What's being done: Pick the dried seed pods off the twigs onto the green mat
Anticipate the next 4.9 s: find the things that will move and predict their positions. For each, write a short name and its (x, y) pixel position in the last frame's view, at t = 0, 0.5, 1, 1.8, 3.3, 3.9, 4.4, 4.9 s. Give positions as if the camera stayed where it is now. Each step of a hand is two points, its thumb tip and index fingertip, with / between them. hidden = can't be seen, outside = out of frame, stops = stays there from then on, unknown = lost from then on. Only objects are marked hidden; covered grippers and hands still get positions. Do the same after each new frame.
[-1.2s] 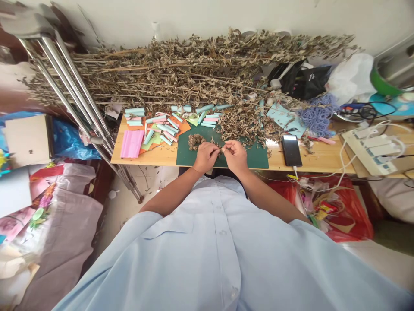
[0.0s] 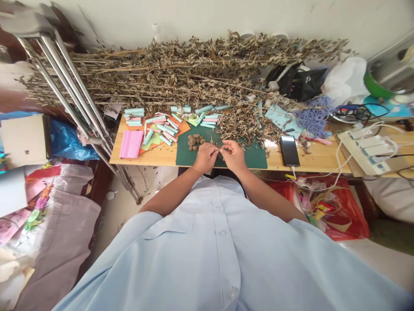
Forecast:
small dried twig: hidden hidden hidden hidden hidden (234, 141) (222, 145) (218, 147)
left hand: (218, 151)/(219, 154) (217, 149)/(218, 154) (217, 149)/(217, 154) (217, 148)/(216, 154) (215, 146)/(220, 144) (215, 147)/(218, 146) (217, 148)/(219, 141) (214, 147)/(217, 146)
right hand: (220, 150)/(223, 143) (225, 146)/(226, 140) (220, 149)/(223, 142) (222, 150)/(220, 148) (239, 149)/(234, 147) (238, 142)/(235, 134) (227, 144)/(225, 142) (221, 146)/(220, 142)

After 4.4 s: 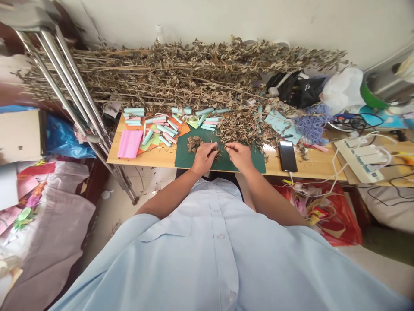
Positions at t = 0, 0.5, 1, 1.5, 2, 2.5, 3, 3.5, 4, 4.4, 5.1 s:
left hand: (216, 151)/(219, 144) (214, 150)/(216, 150) (213, 150)/(215, 149) (212, 150)/(214, 148) (211, 149)/(213, 147) (212, 150)/(214, 148) (212, 151)/(214, 147) (212, 150)/(214, 147) (213, 151)/(215, 148) (211, 151)/(214, 148) (217, 152)/(217, 153)
right hand: (227, 148)/(225, 146) (221, 149)/(219, 146) (214, 156)/(215, 147) (217, 155)/(218, 147) (219, 152)/(221, 146) stops

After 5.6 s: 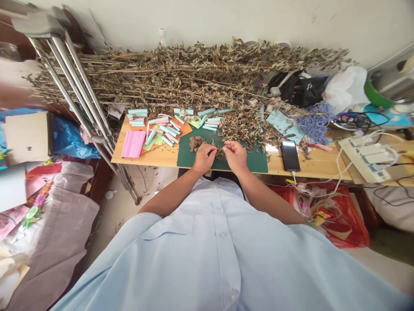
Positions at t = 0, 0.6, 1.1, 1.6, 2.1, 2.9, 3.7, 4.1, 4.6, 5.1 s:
right hand: (224, 147)/(224, 143) (222, 148)/(223, 145) (220, 150)/(221, 147) (220, 150)/(221, 146) (218, 153)/(219, 145) (224, 149)/(225, 143) (221, 150)/(223, 145) (223, 150)/(224, 145) (222, 169)/(219, 166) (229, 156)/(225, 155)

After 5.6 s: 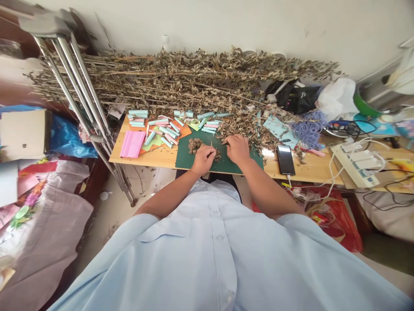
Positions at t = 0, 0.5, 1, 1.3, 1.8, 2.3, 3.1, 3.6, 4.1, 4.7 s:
dried twig with pods: (226, 140) (232, 140) (235, 141) (231, 144) (218, 149) (223, 145) (218, 151) stops
right hand: (229, 146)/(224, 141) (233, 135)/(233, 130) (237, 136)/(238, 133) (233, 140)/(234, 137) (220, 145)/(221, 143) (226, 144)/(228, 141) (222, 149)/(222, 145) (218, 153)/(218, 146) (217, 152)/(220, 147) (220, 149)/(220, 150)

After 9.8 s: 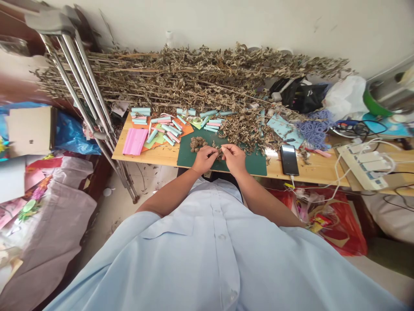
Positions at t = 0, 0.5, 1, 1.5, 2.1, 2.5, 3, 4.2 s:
right hand: (223, 147)/(221, 147) (221, 149)/(222, 145) (220, 152)/(222, 143) (221, 151)/(224, 144) (217, 157)/(218, 147) (218, 157)/(219, 149) (222, 153)/(223, 149) (224, 152)/(225, 145)

